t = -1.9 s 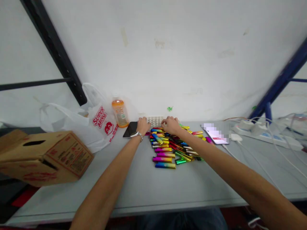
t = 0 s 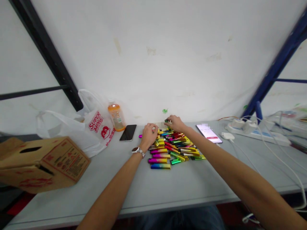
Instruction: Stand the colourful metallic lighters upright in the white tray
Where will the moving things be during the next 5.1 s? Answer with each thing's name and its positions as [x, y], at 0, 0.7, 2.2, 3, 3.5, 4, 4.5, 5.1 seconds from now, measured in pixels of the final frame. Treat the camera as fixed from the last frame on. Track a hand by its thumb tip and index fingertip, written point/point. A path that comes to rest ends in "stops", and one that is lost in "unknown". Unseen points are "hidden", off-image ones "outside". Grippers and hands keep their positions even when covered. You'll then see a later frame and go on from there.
green-gold metallic lighter: [167, 121] [175, 129] [165, 119] [163, 119] stops
blue-gold metallic lighter: hidden [161, 133] [153, 134] [151, 127] [151, 128] [156, 127] [158, 128] [158, 123]
left hand: [156, 127]/[158, 128] [164, 131]/[165, 133] [158, 132]/[159, 132] [156, 126]/[156, 124] [156, 125]/[156, 129] [158, 128]/[157, 127] [159, 129]/[159, 129] [162, 123]/[161, 126]
right hand: [165, 123]/[167, 123] [175, 121]/[176, 131] [166, 116]/[166, 114] [163, 117]/[162, 117] [164, 118]/[163, 115] [163, 116]/[162, 116] [165, 116]/[164, 115] [167, 117]/[164, 114]

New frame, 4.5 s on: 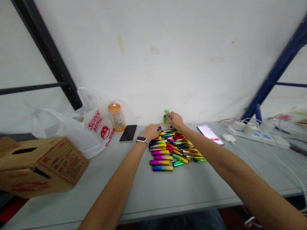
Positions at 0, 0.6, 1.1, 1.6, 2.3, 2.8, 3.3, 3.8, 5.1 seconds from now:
blue-gold metallic lighter: [159, 128] [161, 124] [166, 127] [174, 131] [176, 129] [176, 124] [167, 120] stops
blue-gold metallic lighter: hidden hidden hidden hidden hidden [160, 141] [159, 140] [157, 136] [165, 127]
left hand: [161, 130]/[161, 130] [164, 123]/[163, 127] [170, 126]/[168, 126] [163, 133]/[163, 133] [159, 143]/[163, 143] [162, 143]/[163, 142] [161, 142]/[162, 140] [161, 136]/[163, 135] [169, 130]/[163, 120]
right hand: [167, 116]/[166, 116] [169, 118]/[166, 114] [171, 124]/[164, 130] [174, 124]/[175, 134] [174, 126]/[175, 135] [172, 124]/[170, 123] [166, 119]/[165, 117] [164, 118]/[164, 118] [167, 122]/[168, 137]

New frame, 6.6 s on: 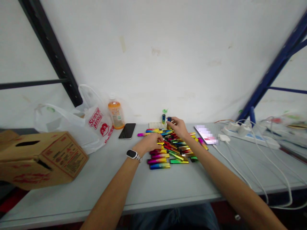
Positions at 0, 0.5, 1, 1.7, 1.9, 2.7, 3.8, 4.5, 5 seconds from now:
gold metallic lighter: [160, 141] [161, 142] [157, 127] [165, 131] [173, 126] [172, 129] [161, 118] stops
blue-gold metallic lighter: hidden hidden hidden hidden hidden hidden hidden [158, 139] [155, 130]
left hand: [159, 146]/[163, 143] [161, 145]/[162, 145] [160, 130]/[162, 123] [168, 133]/[163, 133] [162, 131]/[160, 134] [161, 143]/[160, 141] [156, 144]/[159, 143] [159, 142]/[160, 142] [158, 132]/[158, 129]
right hand: [167, 122]/[167, 120] [164, 119]/[163, 117] [164, 119]/[163, 116] [167, 123]/[169, 127] [172, 121]/[170, 123] [171, 124]/[173, 133] [160, 116]/[158, 115] stops

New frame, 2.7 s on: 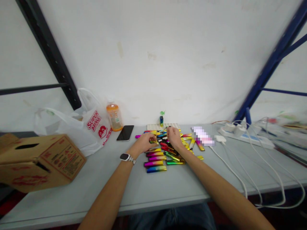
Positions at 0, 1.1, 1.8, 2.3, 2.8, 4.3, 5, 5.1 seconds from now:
gold metallic lighter: [168, 130] [158, 120] stops
blue-gold metallic lighter: hidden hidden [155, 141] [152, 132] [154, 128] [163, 130] [158, 122] [157, 120]
left hand: [158, 144]/[157, 143] [153, 146]/[157, 144] [156, 144]/[157, 143] [155, 134]/[155, 131] [156, 128]/[151, 129] [152, 143]/[154, 142] stops
right hand: [167, 126]/[169, 135] [157, 118]/[156, 117] [158, 119]/[156, 118] [157, 119]/[157, 117] [157, 126]/[158, 129] [160, 129]/[164, 128] [156, 120]/[157, 121] [155, 119]/[156, 120]

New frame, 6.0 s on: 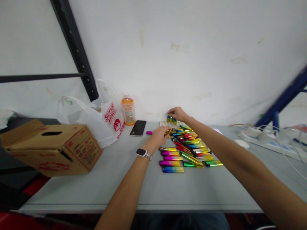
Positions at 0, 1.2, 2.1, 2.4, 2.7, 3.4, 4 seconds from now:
green-gold metallic lighter: [167, 132] [175, 123] [189, 129] [188, 128] [186, 126] [168, 116] [165, 117]
left hand: [168, 136]/[173, 131] [175, 124]/[169, 124] [171, 134]/[171, 133] [166, 138]/[168, 136] stops
right hand: [169, 115]/[167, 115] [178, 118]/[174, 124] [185, 124]/[186, 135] [183, 125]/[184, 133] [180, 125]/[180, 125] [168, 115]/[167, 115] [164, 114]/[164, 115]

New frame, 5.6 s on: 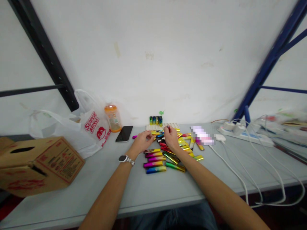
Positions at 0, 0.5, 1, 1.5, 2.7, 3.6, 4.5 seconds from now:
red-gold metallic lighter: [168, 129] [168, 130] [163, 128] [149, 122] stops
red-gold metallic lighter: hidden [149, 139] [150, 140] [148, 140] [147, 134] [165, 131] [165, 127]
left hand: [155, 137]/[154, 140] [154, 141]/[153, 141] [153, 142]/[153, 141] [148, 143]/[151, 142] [152, 136]/[150, 136] [155, 135]/[155, 135] [152, 141]/[154, 137]
right hand: [165, 127]/[167, 133] [165, 128]/[166, 134] [159, 127]/[158, 126] [149, 121]/[148, 119] [148, 118]/[148, 115] [166, 124]/[165, 136] [161, 126]/[163, 126]

